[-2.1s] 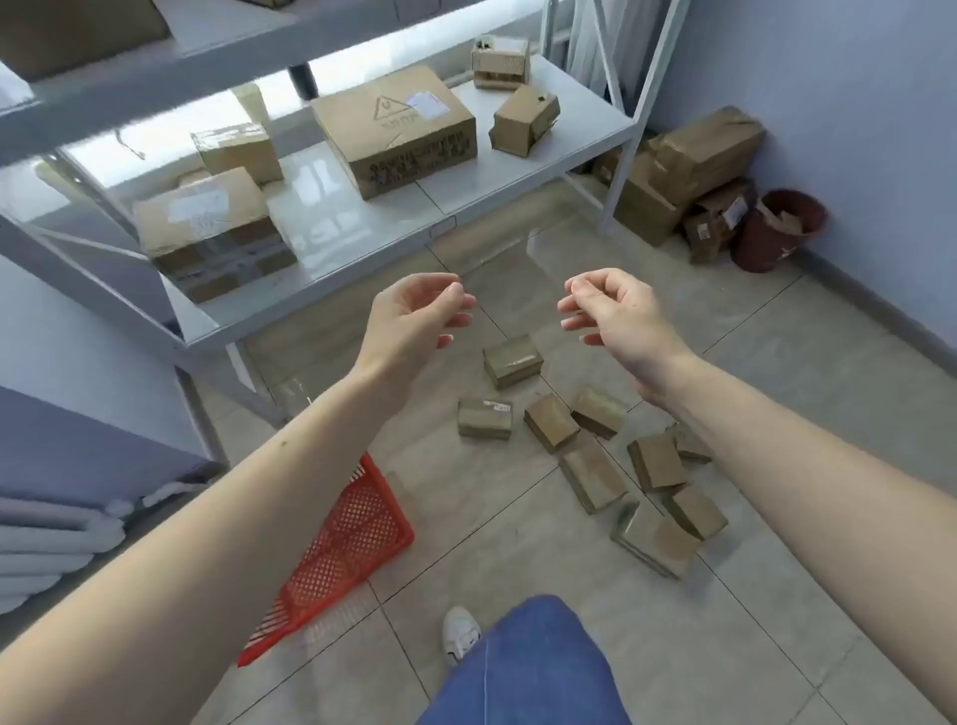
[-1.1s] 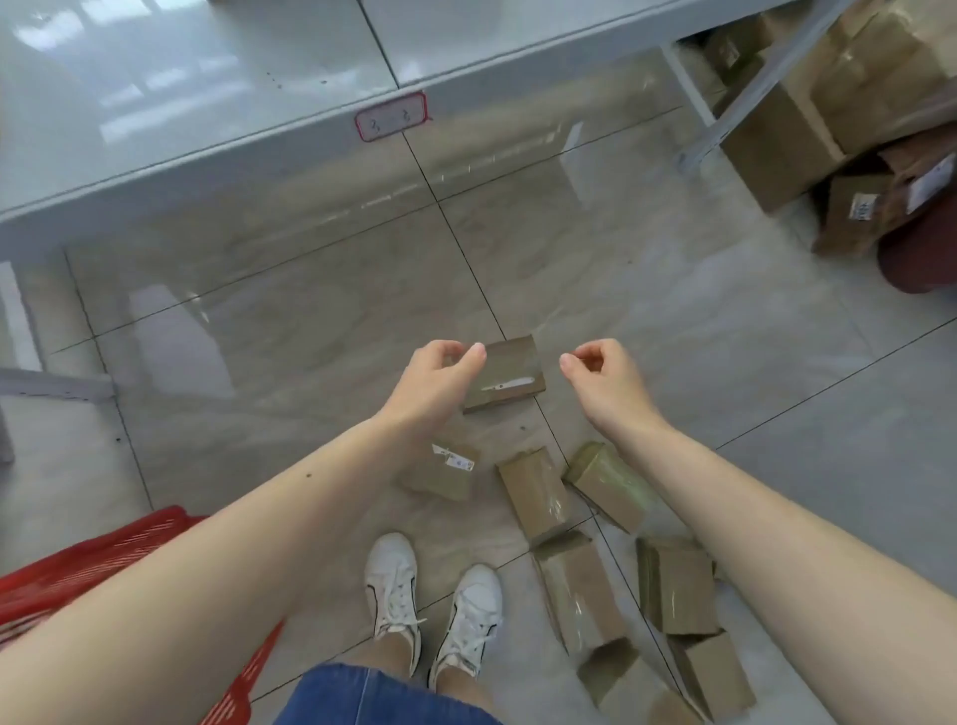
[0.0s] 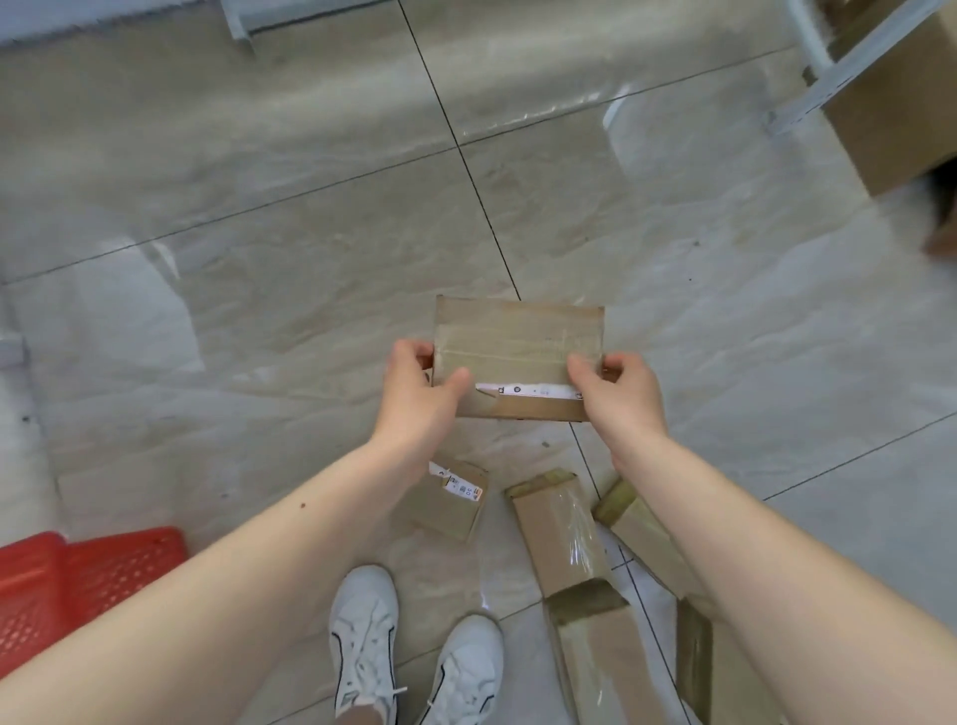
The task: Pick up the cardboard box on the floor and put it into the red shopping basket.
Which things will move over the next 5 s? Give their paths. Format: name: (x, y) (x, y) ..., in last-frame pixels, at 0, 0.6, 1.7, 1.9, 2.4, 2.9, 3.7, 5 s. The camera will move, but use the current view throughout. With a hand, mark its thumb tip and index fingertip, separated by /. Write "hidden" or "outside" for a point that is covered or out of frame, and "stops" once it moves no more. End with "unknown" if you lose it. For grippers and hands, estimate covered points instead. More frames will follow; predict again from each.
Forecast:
cardboard box with long white label strip: (517, 359) (242, 487) outside outside outside outside stops
left hand: (469, 370)/(442, 352) outside outside outside outside outside outside outside
right hand: (569, 353)/(587, 361) (253, 493)/(432, 472) outside outside outside outside outside outside

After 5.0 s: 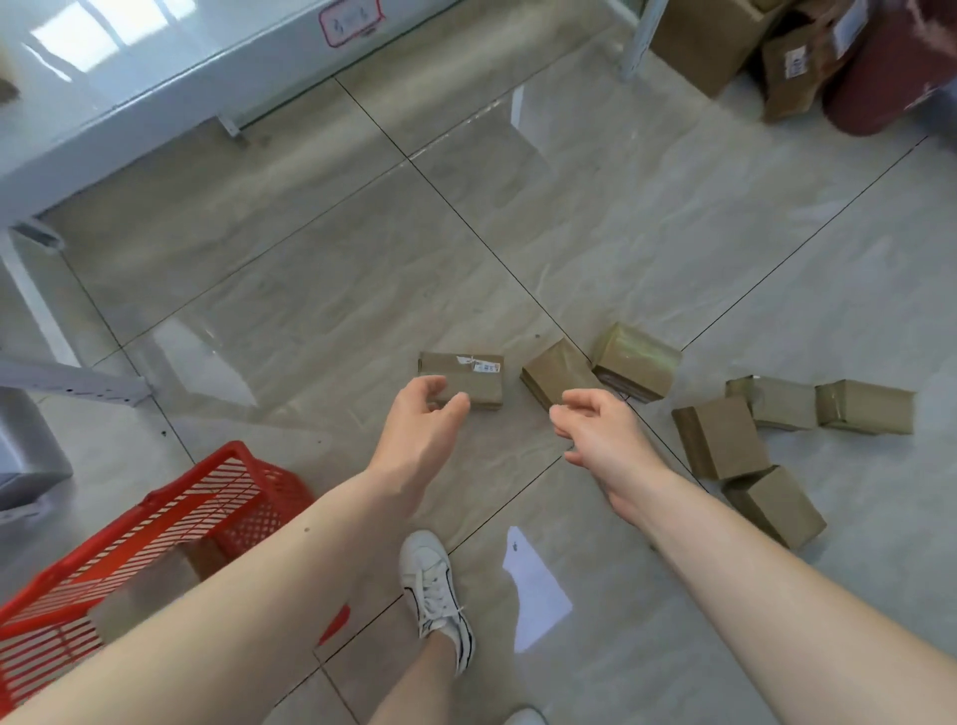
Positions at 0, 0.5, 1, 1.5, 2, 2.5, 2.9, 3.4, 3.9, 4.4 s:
cardboard box with torn corrugated side: (462, 380) (462, 380) (465, 385) (456, 364) (374, 395) (230, 528) (170, 579) (237, 538) stops
left hand: (464, 390)/(447, 374) (434, 345)/(422, 341) (441, 367)/(424, 360) (408, 349)/(396, 356) (311, 417)/(283, 423) (124, 612)/(124, 580) (81, 677)/(54, 651) (183, 589)/(175, 575) (215, 579)/(199, 555) (142, 603)/(134, 574)
right hand: (552, 406)/(558, 394) (504, 361)/(514, 356) (486, 370)/(494, 364) (475, 338)/(496, 348) (387, 379)/(415, 367) (247, 528)/(260, 508) (187, 585)/(181, 572) (252, 533)/(261, 518) (244, 542)/(258, 506) (200, 590)/(224, 551)

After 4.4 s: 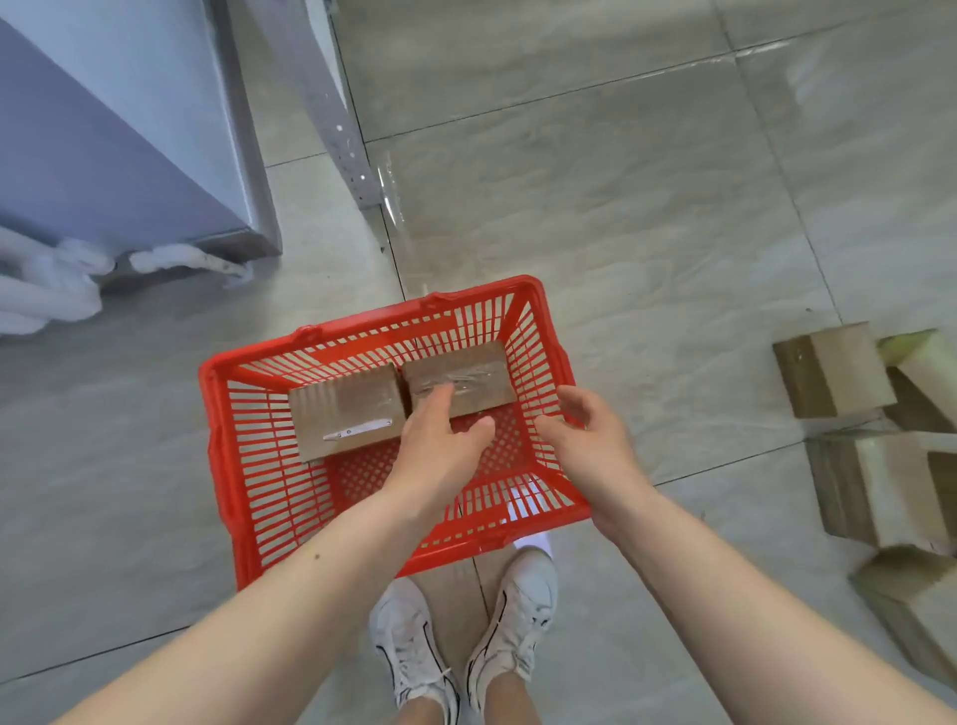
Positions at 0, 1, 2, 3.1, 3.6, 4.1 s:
creased cardboard box with half-taped top: (875, 487) (875, 487) (865, 488) outside outside (704, 498)
left hand: (490, 404)/(456, 370) outside (930, 494)/(895, 452) outside outside (641, 546)/(610, 504)
right hand: (535, 419)/(548, 389) outside (941, 530)/(912, 552) outside outside (824, 582)/(801, 549)

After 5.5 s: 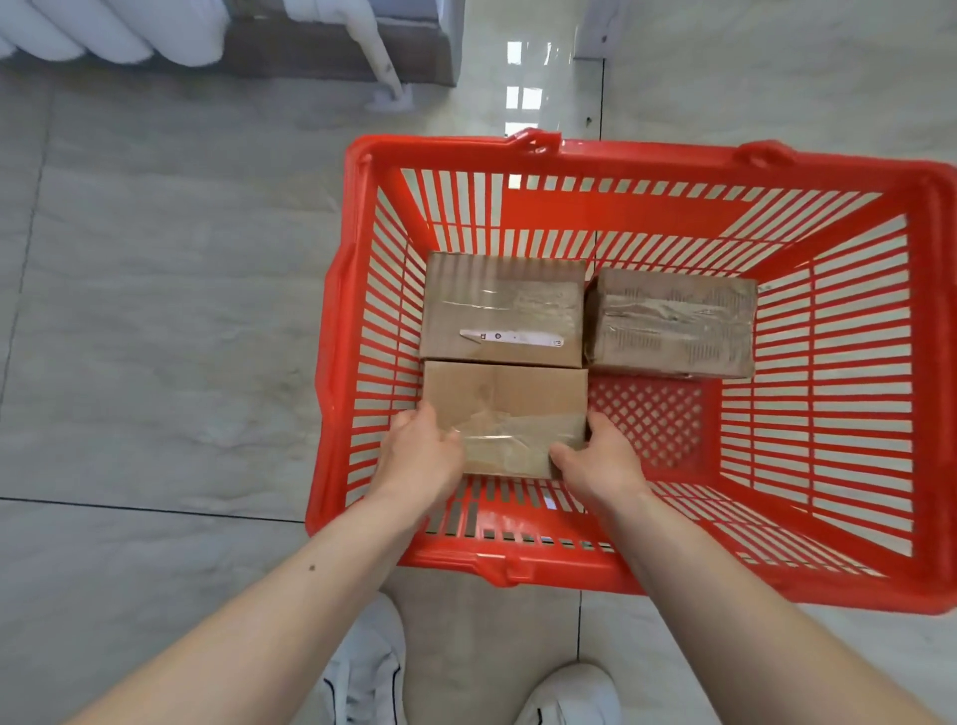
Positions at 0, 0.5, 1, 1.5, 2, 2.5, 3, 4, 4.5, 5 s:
creased cardboard box with half-taped top: (504, 420) (490, 406) stops
left hand: (452, 428)/(438, 403) (520, 411)/(493, 382) outside unknown
right hand: (552, 450)/(560, 426) (629, 471)/(622, 432) outside unknown

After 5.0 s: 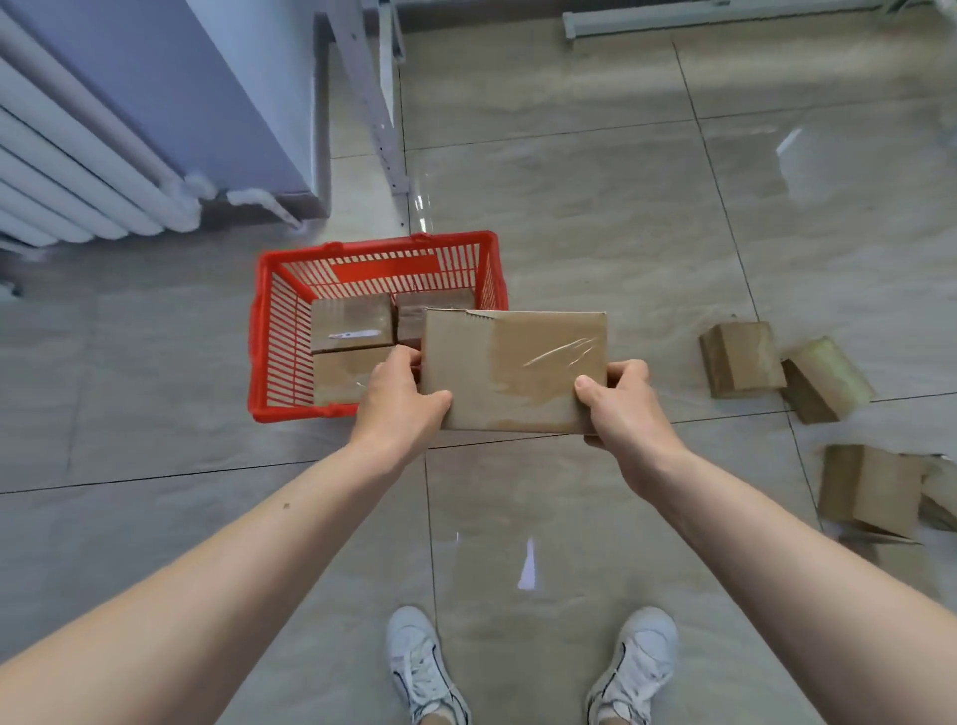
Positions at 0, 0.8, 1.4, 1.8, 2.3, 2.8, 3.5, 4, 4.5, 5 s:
cardboard box with brown tape patch: (514, 371) (430, 325) (437, 362) (432, 356) (440, 349) stops
small cardboard box with glossy tape: (742, 359) (742, 359) (742, 359) (742, 359) (742, 359) (742, 359) (742, 359) (742, 359) (747, 362) (795, 327)
left hand: (448, 395)/(431, 364) (384, 343)/(384, 323) (404, 379)/(403, 367) (401, 367)/(396, 347) (427, 296)/(431, 283) (624, 284)/(620, 284) (799, 278)/(783, 279) (807, 309)/(786, 297) (747, 343)/(734, 316) (781, 304)/(762, 291)
right hand: (583, 377)/(593, 371) (471, 326)/(474, 317) (466, 365)/(468, 363) (463, 354)/(473, 351) (493, 313)/(518, 312) (696, 338)/(718, 343) (888, 346)/(895, 359) (843, 356)/(850, 372) (765, 374)/(765, 388) (829, 340)/(833, 340)

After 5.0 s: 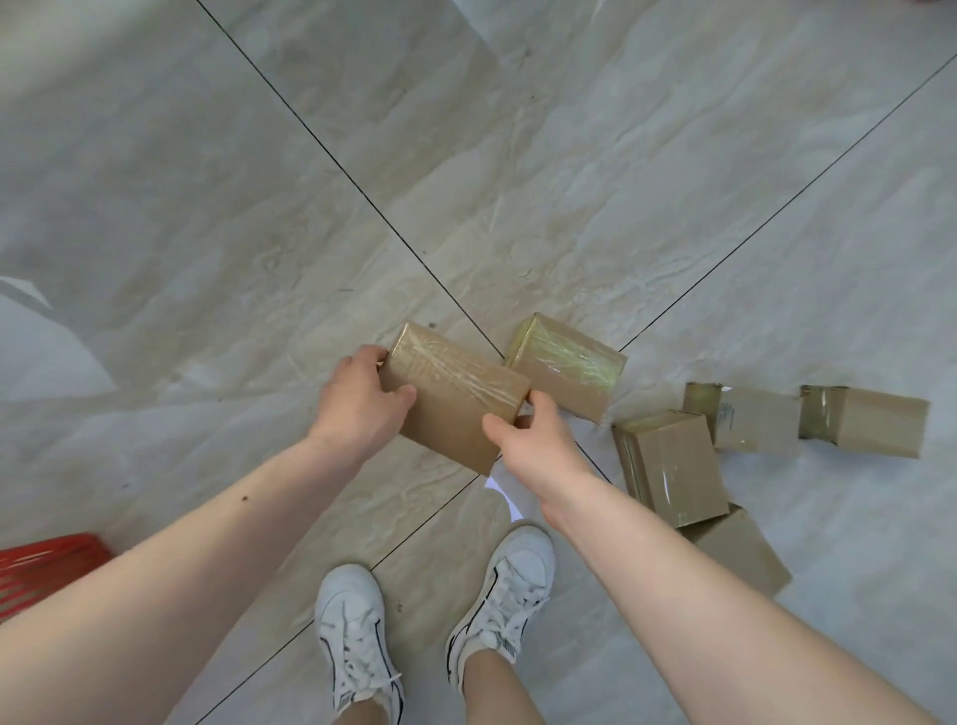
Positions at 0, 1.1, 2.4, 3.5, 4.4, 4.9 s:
small cardboard box with glossy tape: (453, 396) (88, 640) outside outside outside hidden
left hand: (407, 385)/(387, 355) outside outside outside outside (539, 680)/(537, 599)
right hand: (490, 418)/(505, 398) outside/(69, 710) outside outside outside outside/(694, 671)

